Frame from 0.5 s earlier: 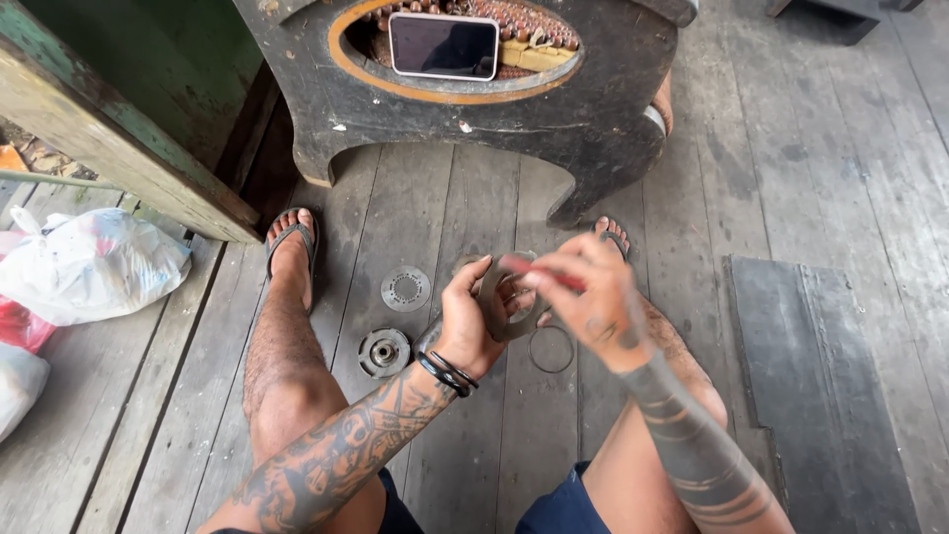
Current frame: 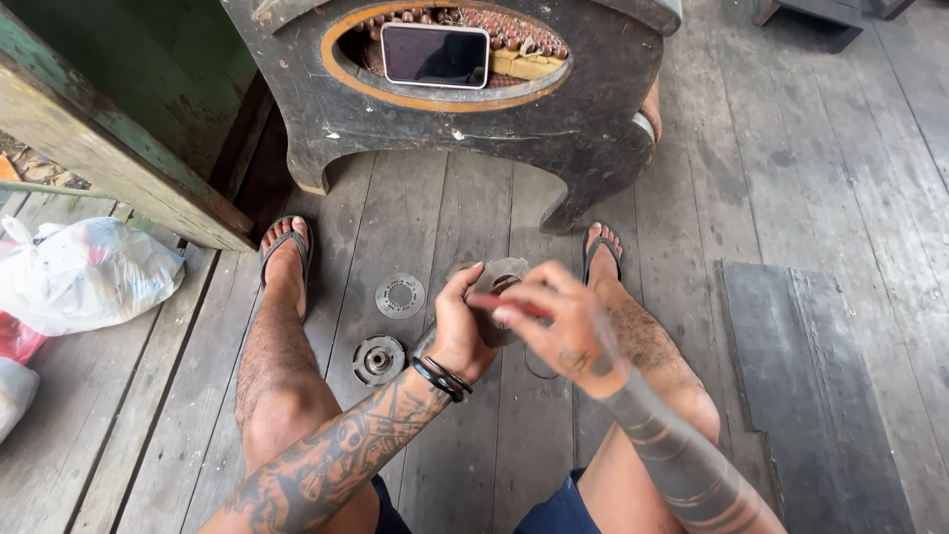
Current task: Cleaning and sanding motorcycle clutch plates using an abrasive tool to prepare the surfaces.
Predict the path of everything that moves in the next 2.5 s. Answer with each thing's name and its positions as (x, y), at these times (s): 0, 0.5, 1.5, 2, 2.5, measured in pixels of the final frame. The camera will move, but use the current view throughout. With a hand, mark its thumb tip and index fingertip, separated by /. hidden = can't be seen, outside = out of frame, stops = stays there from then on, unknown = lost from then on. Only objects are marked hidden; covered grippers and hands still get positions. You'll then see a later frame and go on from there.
red abrasive tool: (507, 306) (537, 277) (537, 280) (512, 293) (532, 278)
left hand: (474, 267)/(504, 272) (480, 254)/(508, 266) (479, 259)/(511, 267) (473, 261)/(486, 284) (479, 260)/(507, 270)
right hand: (502, 311)/(502, 302) (526, 281)/(531, 272) (530, 284)/(532, 279) (506, 296)/(507, 289) (524, 282)/(526, 276)

